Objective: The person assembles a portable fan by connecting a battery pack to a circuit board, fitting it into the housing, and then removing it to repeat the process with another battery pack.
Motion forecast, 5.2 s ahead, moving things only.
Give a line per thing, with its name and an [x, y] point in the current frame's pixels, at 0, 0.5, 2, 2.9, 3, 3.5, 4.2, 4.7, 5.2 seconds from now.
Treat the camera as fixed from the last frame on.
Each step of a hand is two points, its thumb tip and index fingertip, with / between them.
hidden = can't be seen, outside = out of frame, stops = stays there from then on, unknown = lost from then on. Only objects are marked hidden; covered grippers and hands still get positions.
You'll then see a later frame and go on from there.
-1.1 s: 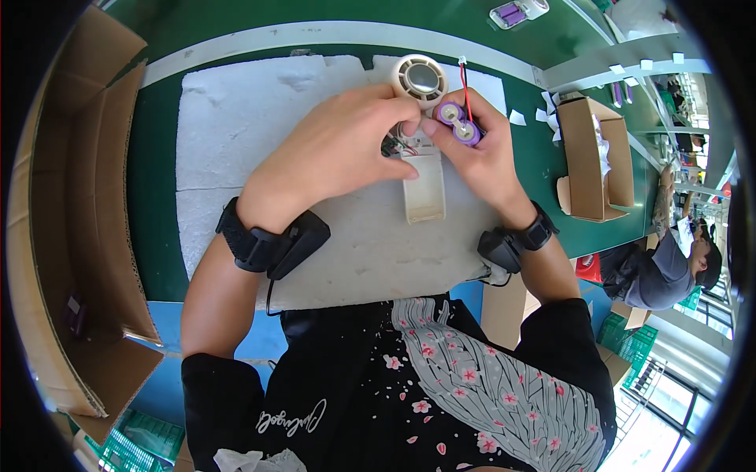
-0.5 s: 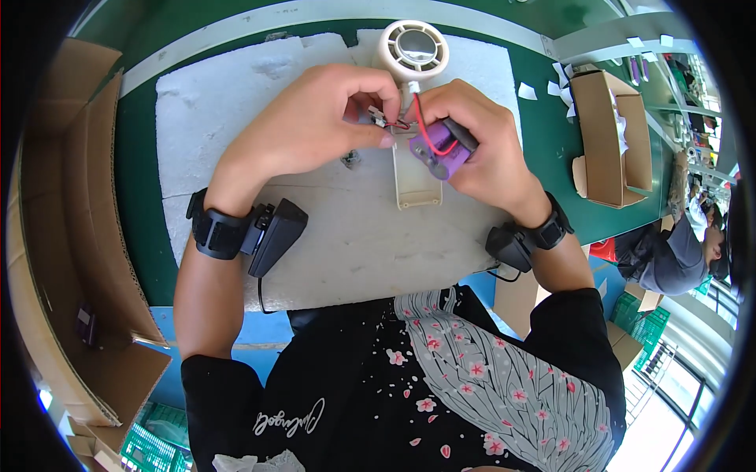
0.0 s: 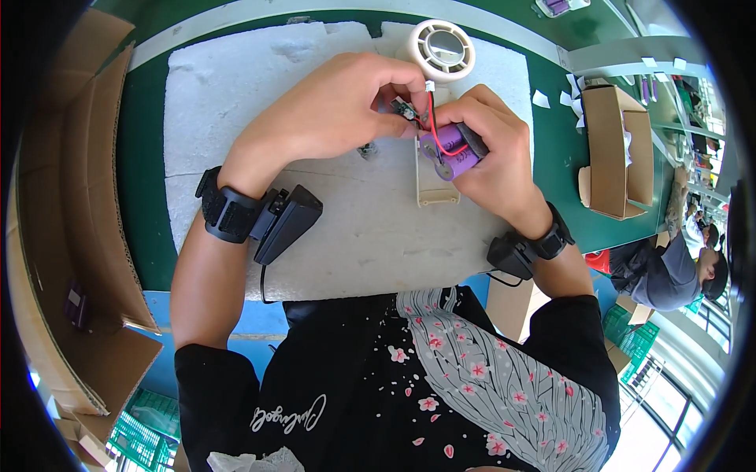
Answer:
purple battery pack with red and black wires: [452, 151] [448, 153] [452, 144] [464, 152] [468, 138] [473, 141] [480, 133] stops
small green circuit board: [404, 110] [401, 116] [405, 103] [389, 111] [387, 109] [382, 91] [393, 99] [409, 88] [412, 84]
left hand: [412, 135]/[416, 113] [389, 122]/[406, 115] [412, 130]/[415, 110] [433, 95]/[416, 106] [428, 93]/[413, 104] [414, 115]/[408, 114] [405, 122]/[413, 115] [399, 120]/[417, 88] [403, 110]/[416, 77]
right hand: [435, 142]/[438, 123] [438, 145]/[432, 124] [419, 149]/[421, 124] [429, 153]/[432, 128] [435, 140]/[437, 119] [430, 130]/[426, 115] [429, 122]/[423, 110] [430, 120]/[429, 108] [432, 118]/[430, 109]

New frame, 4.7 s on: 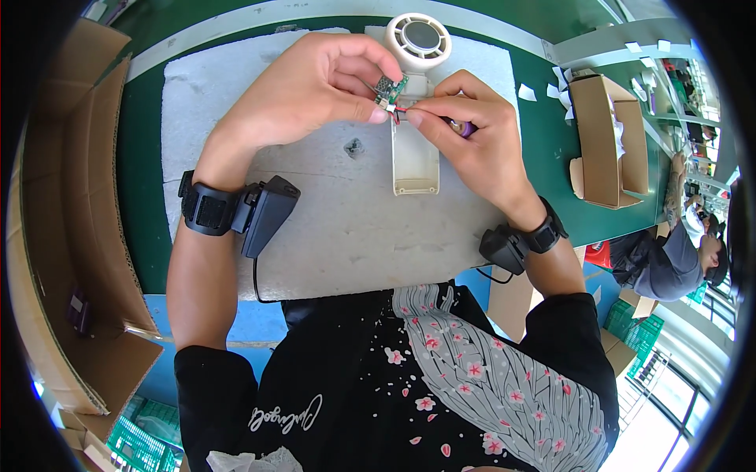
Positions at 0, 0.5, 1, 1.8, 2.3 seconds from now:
purple battery pack with red and black wires: [464, 127] [464, 130] [457, 129] [457, 114] [456, 111]
small green circuit board: [391, 90] [394, 85] [409, 91] [415, 90] [417, 90]
left hand: [383, 121]/[399, 89] [387, 110]/[397, 78] [389, 110]/[418, 77] [380, 98]/[404, 79] [388, 100]/[402, 81]
right hand: [414, 119]/[412, 108] [415, 117]/[413, 108] [412, 108]/[427, 82] [411, 102]/[422, 70] [410, 101]/[416, 68]

